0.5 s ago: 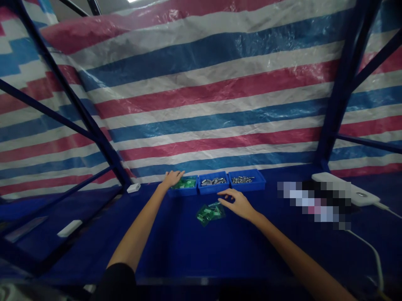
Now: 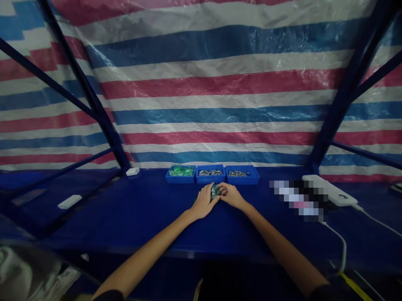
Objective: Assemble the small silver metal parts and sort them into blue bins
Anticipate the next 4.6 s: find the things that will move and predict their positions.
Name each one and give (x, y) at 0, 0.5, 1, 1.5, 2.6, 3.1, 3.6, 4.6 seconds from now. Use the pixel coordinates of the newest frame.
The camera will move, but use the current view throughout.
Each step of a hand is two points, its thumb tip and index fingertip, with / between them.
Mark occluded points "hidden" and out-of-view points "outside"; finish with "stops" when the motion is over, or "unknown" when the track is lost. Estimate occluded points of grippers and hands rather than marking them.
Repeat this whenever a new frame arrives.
small green plastic bag: (215, 191) (216, 186) (198, 170) (189, 169) hidden hidden hidden hidden
small green plastic bag: (208, 201) (208, 201) (208, 201) (208, 201) (221, 202) (220, 186) (219, 189) (190, 170)
left hand: (218, 197)/(215, 183) (214, 186)/(214, 186) (202, 170)/(203, 168) (189, 168)/(192, 167) (217, 200)/(212, 193) (216, 187)/(213, 189) (214, 190)/(214, 188) (186, 170)/(188, 170)
right hand: (216, 196)/(216, 190) (219, 187)/(219, 185) (219, 184)/(220, 178) (217, 186)/(217, 182) (219, 189)/(217, 189) (218, 188)/(217, 180) (220, 188)/(219, 188) (223, 181)/(220, 179)

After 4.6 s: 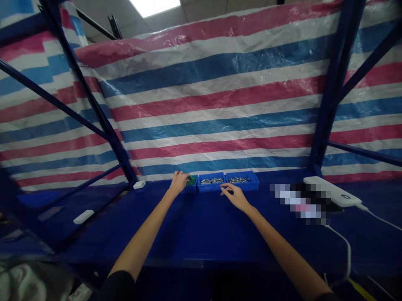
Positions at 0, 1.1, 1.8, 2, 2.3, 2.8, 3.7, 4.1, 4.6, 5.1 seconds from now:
blue plastic bin: (242, 181) (242, 181) (242, 181) (242, 181) (242, 181) (241, 181) (246, 203) (251, 200) (246, 196) (242, 194)
bunch of small silver metal parts: (239, 180) (239, 180) (239, 180) (239, 180) (239, 180) (239, 180) (246, 203) (254, 204) (247, 196) hidden
left hand: (189, 180)/(191, 180) (187, 182)/(191, 185) (219, 202)/(219, 200) (217, 202)/(218, 201) (216, 201)/(219, 201) (212, 199)/(215, 196) (237, 209)/(239, 197) (249, 204)/(253, 194) (251, 204)/(244, 189) (248, 206)/(242, 193)
right hand: (223, 189)/(220, 187) (221, 191)/(218, 190) (224, 200)/(222, 202) (224, 202)/(222, 202) (225, 202)/(222, 202) (241, 183)/(241, 178) (255, 207)/(254, 197) (259, 209)/(263, 204) (252, 210)/(256, 194) (248, 215)/(243, 197)

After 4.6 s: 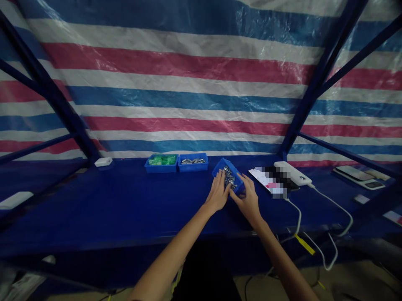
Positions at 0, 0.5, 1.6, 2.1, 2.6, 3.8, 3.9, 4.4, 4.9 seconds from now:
blue plastic bin: (228, 177) (224, 176) (229, 164) (225, 161) (227, 161) (223, 165) stops
blue plastic bin: (193, 162) (193, 162) (193, 162) (193, 162) (194, 163) (188, 180) (187, 181) (182, 183) (177, 180)
bunch of small silver metal parts: (229, 177) hidden (220, 194) stops
left hand: (231, 185)/(226, 170) (227, 186)/(222, 174) (216, 178)/(214, 171) (212, 172)/(214, 165) (205, 171)/(204, 167) (206, 185)/(200, 180) (207, 185)/(199, 180) (203, 183)/(201, 185) (191, 176)/(191, 179)
right hand: (231, 190)/(237, 175) (228, 194)/(225, 178) (242, 159)/(247, 160) (227, 162)/(234, 154) (224, 165)/(222, 163) (215, 173)/(215, 164) (214, 174)/(213, 164) (212, 187)/(207, 181) (190, 209)/(184, 198)

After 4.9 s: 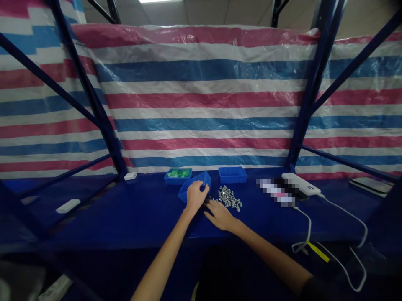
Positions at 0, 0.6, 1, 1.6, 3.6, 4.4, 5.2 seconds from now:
blue plastic bin: (194, 187) (205, 196) (214, 190) hidden (209, 186) (209, 179) (203, 172)
left hand: (205, 184)/(205, 187) (218, 203)/(218, 204) (224, 219)/(221, 216) (235, 208)/(233, 205) unknown
right hand: (205, 213)/(200, 204) (215, 190)/(216, 188) (222, 188)/(225, 184) unknown

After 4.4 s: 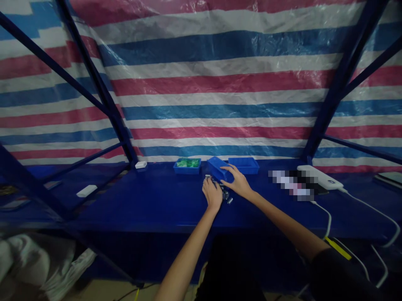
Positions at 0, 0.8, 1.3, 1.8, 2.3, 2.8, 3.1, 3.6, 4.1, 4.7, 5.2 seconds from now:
blue plastic bin: (220, 169) (213, 162) (214, 165) stops
blue plastic bin: (188, 166) (188, 166) (188, 166) (188, 166) (188, 165) (186, 169) (186, 180) (198, 187) (195, 179) (197, 170) (208, 161)
left hand: (216, 182)/(213, 177) (215, 182)/(211, 177) (215, 182)/(213, 177) (244, 199)/(249, 193) (201, 172)/(202, 164) (197, 178)/(197, 171) (196, 187)/(196, 185) (206, 197)/(205, 190) (190, 188)/(187, 182) (181, 194)/(174, 184) (168, 195)/(171, 187)
right hand: (223, 180)/(221, 167) (221, 155)/(222, 150) (217, 165)/(215, 162) (244, 170)/(241, 165) (245, 170)/(241, 164) (246, 170)/(243, 162) (238, 175)/(234, 171) (209, 190)/(214, 183) (201, 197)/(198, 181) (206, 188)/(200, 175) (214, 171)/(220, 155)

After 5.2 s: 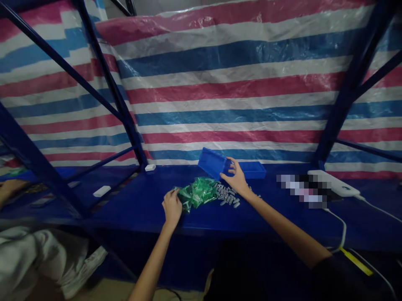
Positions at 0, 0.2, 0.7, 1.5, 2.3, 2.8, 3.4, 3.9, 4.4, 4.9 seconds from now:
blue plastic bin: (215, 165) (216, 165) (203, 168) (193, 168) stops
bunch of small silver metal parts: (247, 192) (247, 192) (247, 192) (247, 192) (246, 189) (250, 189) (244, 184) (247, 186) stops
left hand: (176, 197)/(179, 189) (171, 190)/(175, 182) (205, 179)/(208, 176) (195, 171)/(199, 171) (249, 212)/(250, 199) (245, 190)/(244, 190) (262, 201)/(264, 200) (243, 173)/(240, 171) (240, 171)/(241, 171) (253, 184)/(252, 180)
right hand: (221, 175)/(227, 159) (226, 171)/(232, 161) (228, 173)/(229, 159) (260, 178)/(258, 168) (251, 199)/(248, 183) (241, 188)/(238, 184) (243, 180)/(242, 177) (242, 170)/(239, 166) (240, 172)/(237, 169) (247, 167)/(246, 168)

